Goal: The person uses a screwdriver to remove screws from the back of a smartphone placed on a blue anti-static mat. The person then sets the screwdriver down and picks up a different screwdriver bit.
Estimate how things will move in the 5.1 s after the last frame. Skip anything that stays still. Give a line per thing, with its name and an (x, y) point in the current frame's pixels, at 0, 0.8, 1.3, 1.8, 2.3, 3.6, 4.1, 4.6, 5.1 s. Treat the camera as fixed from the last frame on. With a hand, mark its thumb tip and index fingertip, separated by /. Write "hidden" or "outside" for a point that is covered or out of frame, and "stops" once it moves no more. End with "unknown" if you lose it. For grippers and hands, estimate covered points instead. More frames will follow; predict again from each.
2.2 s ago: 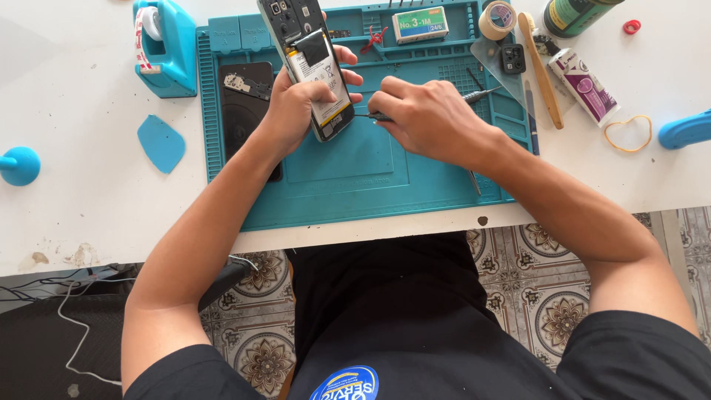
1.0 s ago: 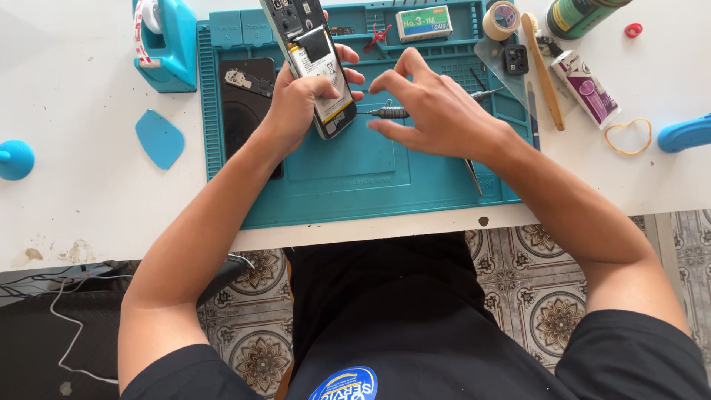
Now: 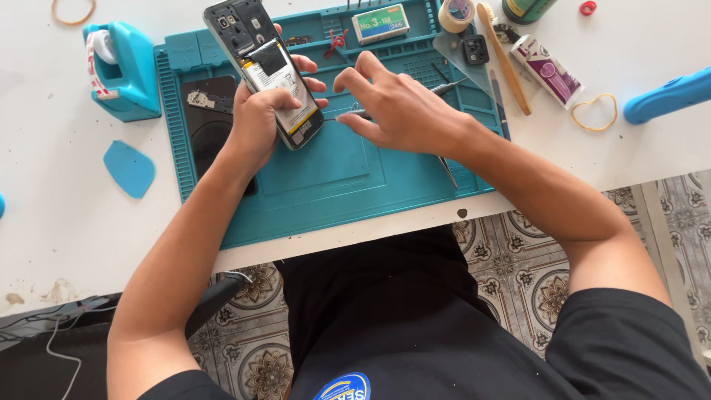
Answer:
opened smartphone with exposed battery: (267, 70) (273, 69) (273, 69) (275, 67) (275, 67) (279, 67) stops
precision screwdriver with gray ribbed handle: (366, 116) (370, 112) (384, 98) (370, 108) (374, 95) (353, 115) (410, 77) (411, 69) (408, 68)
left hand: (289, 105)/(274, 25) (295, 101)/(292, 33) (296, 100)/(301, 42) (297, 100)/(292, 34) (297, 100)/(293, 36) (301, 96)/(284, 23) stops
right hand: (343, 124)/(342, 86) (348, 121)/(349, 84) (367, 109)/(363, 97) (358, 122)/(355, 108) (362, 109)/(357, 95) (342, 128)/(333, 114) (394, 83)/(381, 64) (401, 74)/(384, 66) (401, 73)/(385, 59)

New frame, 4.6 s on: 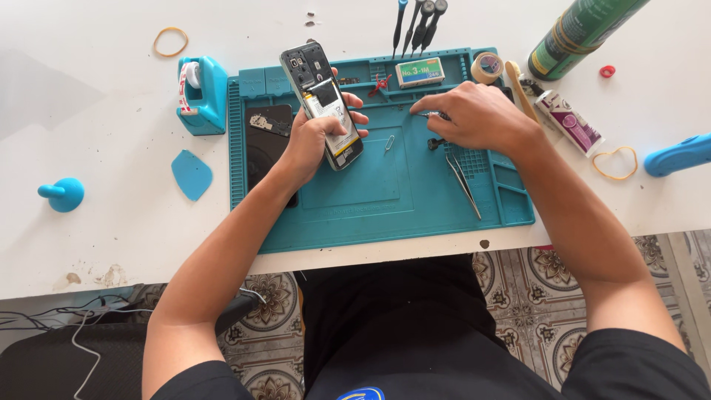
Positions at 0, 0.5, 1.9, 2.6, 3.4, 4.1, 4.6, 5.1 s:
precision screwdriver with gray ribbed handle: (441, 114) (438, 113) (392, 150) (392, 152) (381, 158) (384, 159) (386, 157) (382, 161)
right hand: (431, 118)/(416, 110) (431, 117)/(418, 105) (370, 158)/(360, 147) (369, 160)/(359, 149) (367, 172)/(372, 136) (372, 172)/(373, 154) (374, 167)/(373, 153) (373, 167)/(367, 155)

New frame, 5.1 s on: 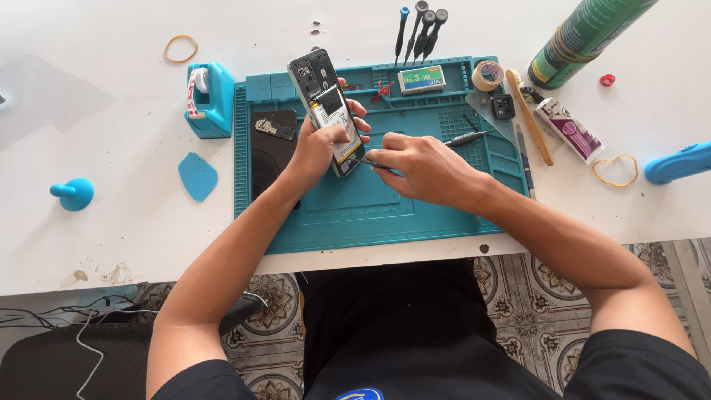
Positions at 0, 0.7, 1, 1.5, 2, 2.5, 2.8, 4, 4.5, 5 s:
opened smartphone with exposed battery: (329, 111) (329, 110) (329, 110) (329, 110) (350, 115) (347, 115) (342, 113) (332, 107) stops
precision screwdriver with gray ribbed handle: (384, 167) (390, 163) (390, 163) (390, 163) (397, 167) (400, 167) (400, 166) (404, 148) (398, 154) (393, 160)
left hand: (343, 137)/(342, 79) (345, 137)/(340, 78) (345, 137)/(341, 78) (345, 137)/(340, 77) (357, 155)/(366, 92) (357, 153)/(366, 88) (353, 151)/(356, 85) (344, 146)/(362, 120) (344, 142)/(345, 122) (326, 143)/(346, 124)
right hand: (376, 172)/(370, 160) (376, 172)/(374, 158) (376, 172)/(374, 159) (374, 172)/(373, 160) (378, 172)/(406, 179) (377, 174)/(375, 138) (379, 174)/(388, 162) (384, 157)/(383, 148) (376, 164)/(377, 154) (373, 171)/(371, 157)

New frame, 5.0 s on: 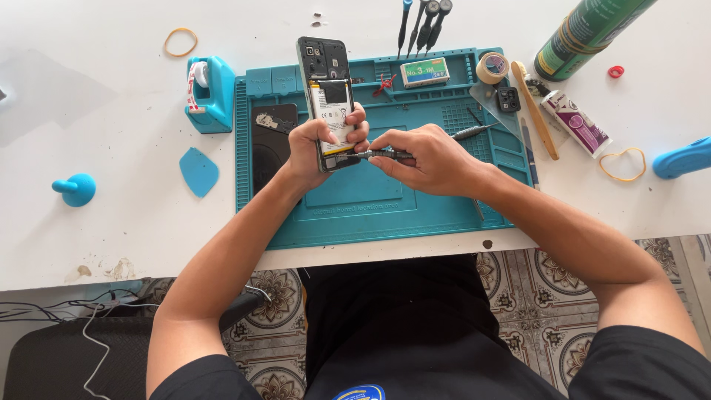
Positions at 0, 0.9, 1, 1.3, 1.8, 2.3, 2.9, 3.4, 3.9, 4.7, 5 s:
precision screwdriver with gray ribbed handle: (396, 154) (389, 158) (392, 157) (391, 156) (420, 141) (397, 153) (436, 119) (443, 114) (438, 113) stops
left hand: (328, 137)/(348, 118) (347, 128)/(340, 106) (349, 127)/(343, 107) (348, 129)/(339, 104) (352, 126)/(342, 101) (353, 125)/(346, 107) (352, 127)/(341, 95) (355, 125)/(342, 95) (354, 125)/(342, 98) (350, 113)/(367, 91) (345, 108)/(368, 95)
right hand: (375, 166)/(373, 152) (375, 174)/(387, 145) (375, 165)/(386, 150) (376, 171)/(378, 141) (399, 155)/(397, 142) (380, 166)/(379, 149) (418, 128)/(421, 116) (430, 122)/(431, 108) (449, 122)/(407, 110) (424, 122)/(417, 102) (430, 120)/(420, 98)

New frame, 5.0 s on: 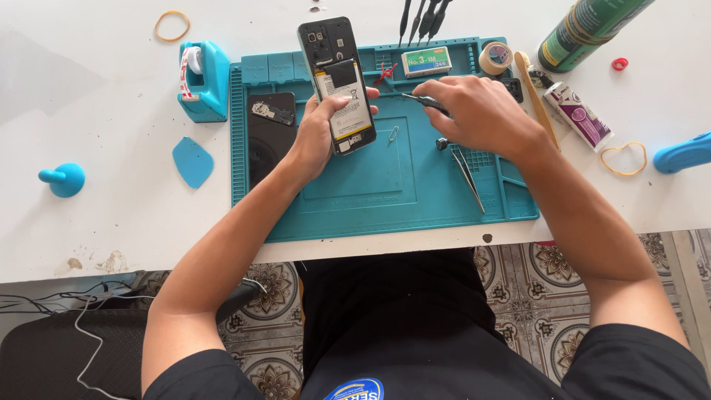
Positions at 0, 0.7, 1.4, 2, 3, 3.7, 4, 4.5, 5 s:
precision screwdriver with gray ribbed handle: (433, 103) (440, 102) (447, 102) (447, 103) (380, 160) (378, 166) (375, 169) (391, 166) (384, 168)
left hand: (344, 97)/(367, 85) (346, 99)/(361, 87) (346, 100)/(360, 88) (346, 98)/(363, 87) (336, 93)/(357, 97) (339, 103)/(346, 68) (343, 103)/(349, 70) (347, 105)/(354, 75) (344, 104)/(360, 75)
right hand: (430, 112)/(420, 89) (440, 111)/(415, 96) (442, 110)/(431, 91) (441, 109)/(445, 90) (364, 169)/(365, 151) (359, 171)/(381, 168) (356, 181)/(375, 161) (364, 165)/(377, 140) (365, 169)/(383, 171)

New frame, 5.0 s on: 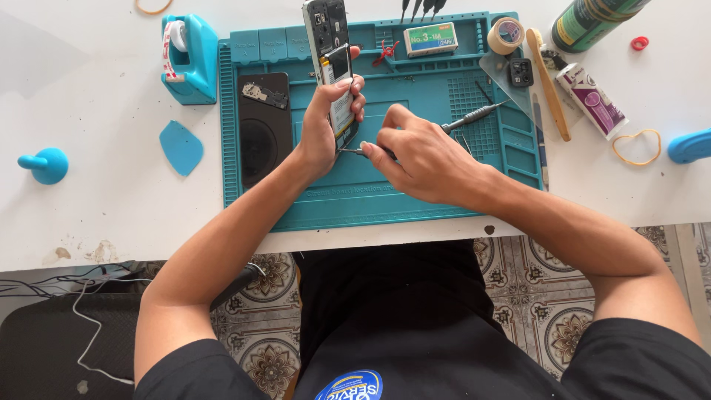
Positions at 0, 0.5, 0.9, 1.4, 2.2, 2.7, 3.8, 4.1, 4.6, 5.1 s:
opened smartphone with exposed battery: (333, 71) (334, 73) (332, 74) (336, 73) (331, 73) (323, 68) (327, 66) (338, 69) (342, 69) (352, 80)
precision screwdriver with gray ribbed handle: (383, 152) (381, 156) (382, 154) (382, 156) (400, 142) (457, 88) (466, 71) (460, 66) (460, 73) (457, 72)
left hand: (342, 84)/(359, 52) (342, 86)/(358, 52) (342, 86)/(358, 54) (344, 91)/(360, 55) (339, 85)/(355, 52) (328, 74)/(347, 47) (324, 60)/(353, 47) (323, 57)/(364, 48) (300, 57)/(372, 48) (323, 62)/(370, 55)
right hand: (364, 154)/(382, 156) (369, 166)/(384, 140) (366, 175)/(384, 136) (366, 164)/(381, 153) (385, 150)/(399, 142) (444, 93)/(435, 78) (457, 75)/(456, 56) (456, 75)/(455, 52) (448, 83)/(455, 52) (443, 82)/(458, 52)

